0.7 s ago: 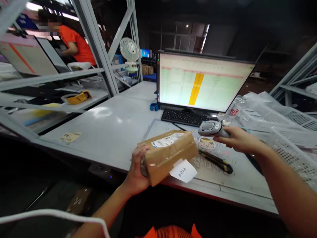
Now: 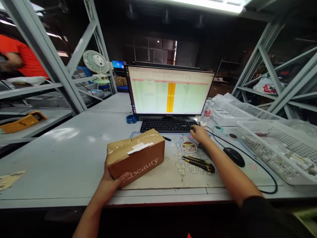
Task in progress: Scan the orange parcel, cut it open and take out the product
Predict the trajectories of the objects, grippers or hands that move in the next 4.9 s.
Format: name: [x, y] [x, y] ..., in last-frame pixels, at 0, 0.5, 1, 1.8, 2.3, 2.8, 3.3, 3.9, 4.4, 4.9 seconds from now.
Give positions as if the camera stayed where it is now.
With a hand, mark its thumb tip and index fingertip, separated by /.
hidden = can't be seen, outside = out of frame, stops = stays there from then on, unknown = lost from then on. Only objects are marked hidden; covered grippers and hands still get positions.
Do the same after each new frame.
orange cardboard parcel: [136, 157] [137, 157] [138, 158] [138, 158] [140, 162] [140, 162] [140, 163] [142, 155] [134, 157] [130, 163]
grey barcode scanner: [203, 144] [211, 151] stops
black and yellow utility knife: [200, 164] [200, 164] [200, 164] [199, 164] [186, 154] [176, 146] [180, 155] [189, 150] [156, 143] hidden
left hand: [130, 169]/[116, 155] [129, 170]/[116, 154] [129, 171]/[119, 157] [128, 170]/[118, 155] [129, 179]/[125, 160] [129, 179]/[127, 162] [130, 179]/[127, 162] [130, 169]/[112, 151] [135, 165]/[133, 142] [132, 172]/[134, 148]

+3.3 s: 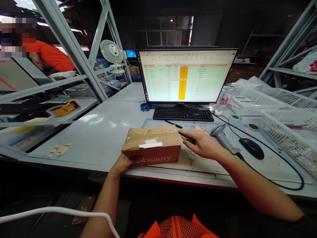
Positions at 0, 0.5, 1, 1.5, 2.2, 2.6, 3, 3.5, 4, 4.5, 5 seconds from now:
orange cardboard parcel: [152, 145] [153, 138] [146, 138] [142, 144] [113, 144] [93, 155] [110, 145] [156, 153] [156, 151] [152, 151] [152, 154]
black and yellow utility knife: [189, 139] [196, 136] [162, 131] hidden hidden hidden [150, 114] [168, 124] [182, 133] [195, 140] [219, 148]
left hand: [144, 156]/[141, 143] [143, 148]/[128, 132] [147, 145]/[145, 125] [144, 150]/[145, 130] [119, 153]/[98, 132] [102, 164]/[76, 144] [93, 171]/[72, 142] [135, 162]/[138, 145] [136, 161]/[138, 145] [126, 157]/[130, 132] [140, 152]/[142, 138]
right hand: [184, 141]/[176, 130] [193, 138]/[190, 126] [167, 131]/[163, 124] [164, 147]/[159, 131] [137, 133]/[122, 131] [128, 139]/[100, 137] [157, 116]/[154, 111] [125, 133]/[138, 132] [134, 137]/[147, 136] [192, 139]/[198, 143] [168, 127]/[160, 129]

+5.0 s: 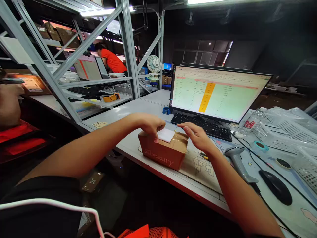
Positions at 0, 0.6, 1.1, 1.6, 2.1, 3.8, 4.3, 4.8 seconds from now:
orange cardboard parcel: [164, 147] [166, 147] [166, 146] [166, 148] [165, 157] hidden hidden hidden
pink and light blue product box: hidden [166, 139] [166, 139] [166, 139] [161, 147] hidden hidden hidden
left hand: [156, 142]/[160, 132] [160, 163]/[151, 152] [155, 139]/[160, 130] [143, 126]/[150, 117] [151, 154]/[165, 134] unknown
right hand: [184, 127]/[176, 129] [175, 128]/[177, 133] [173, 124]/[181, 130] [175, 126]/[180, 132] [170, 129]/[177, 134] unknown

